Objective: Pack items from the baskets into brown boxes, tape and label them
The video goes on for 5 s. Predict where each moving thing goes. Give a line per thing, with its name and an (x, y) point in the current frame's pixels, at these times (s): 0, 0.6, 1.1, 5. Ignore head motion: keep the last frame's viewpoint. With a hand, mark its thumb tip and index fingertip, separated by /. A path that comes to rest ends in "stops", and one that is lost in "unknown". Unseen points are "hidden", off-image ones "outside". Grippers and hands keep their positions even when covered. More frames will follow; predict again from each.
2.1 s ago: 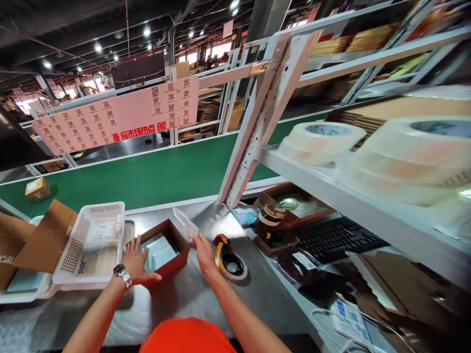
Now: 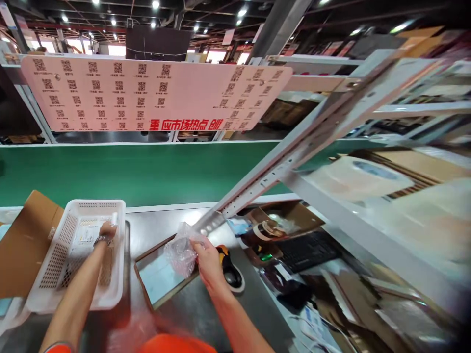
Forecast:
clear bubble wrap pouch: (183, 250) (163, 257) (170, 272) (197, 283)
right hand: (189, 239)/(189, 237) (170, 255)/(162, 250) (173, 265)/(168, 266) (195, 296)/(186, 274)

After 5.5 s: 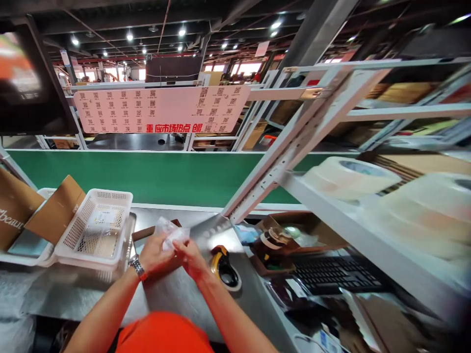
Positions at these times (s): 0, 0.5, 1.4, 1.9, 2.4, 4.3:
brown cardboard box: (156, 253) (156, 253) (164, 248) (164, 256) (163, 255) (184, 274)
yellow tape dispenser: (224, 269) (224, 269) (224, 269) (224, 269) (224, 269) (195, 260)
left hand: (174, 246)/(172, 247) (170, 242)/(176, 238) (182, 259)/(182, 262) unknown
right hand: (173, 242)/(169, 234) (179, 234)/(181, 226) (193, 262)/(192, 269) (189, 260)/(188, 242) (167, 254)/(171, 240) (203, 251)/(196, 252)

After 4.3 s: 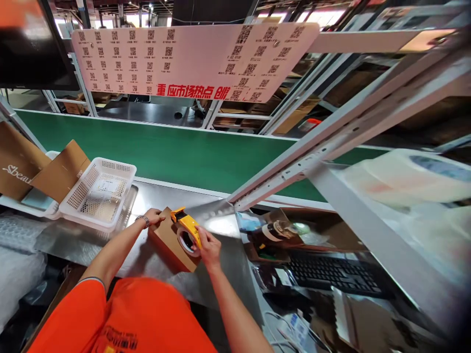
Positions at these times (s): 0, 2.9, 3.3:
brown cardboard box: (173, 243) (177, 230) (171, 220)
yellow tape dispenser: (188, 233) (232, 249) (232, 249)
left hand: (166, 217)/(164, 215) (153, 208)/(162, 223) (144, 203)/(152, 218)
right hand: (197, 227)/(191, 227) (184, 252)/(186, 241) (188, 232)/(193, 227)

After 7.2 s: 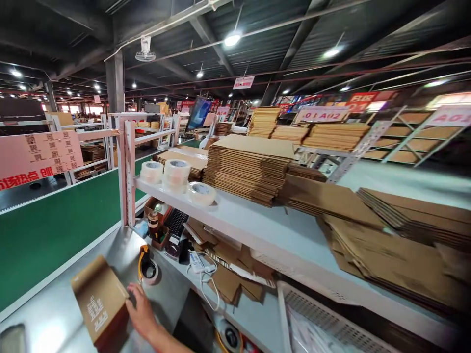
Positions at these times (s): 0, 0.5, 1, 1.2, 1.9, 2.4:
brown cardboard box: (101, 299) (94, 290) stops
white shipping label: hidden hidden (110, 297) (115, 305) (105, 318) (95, 316)

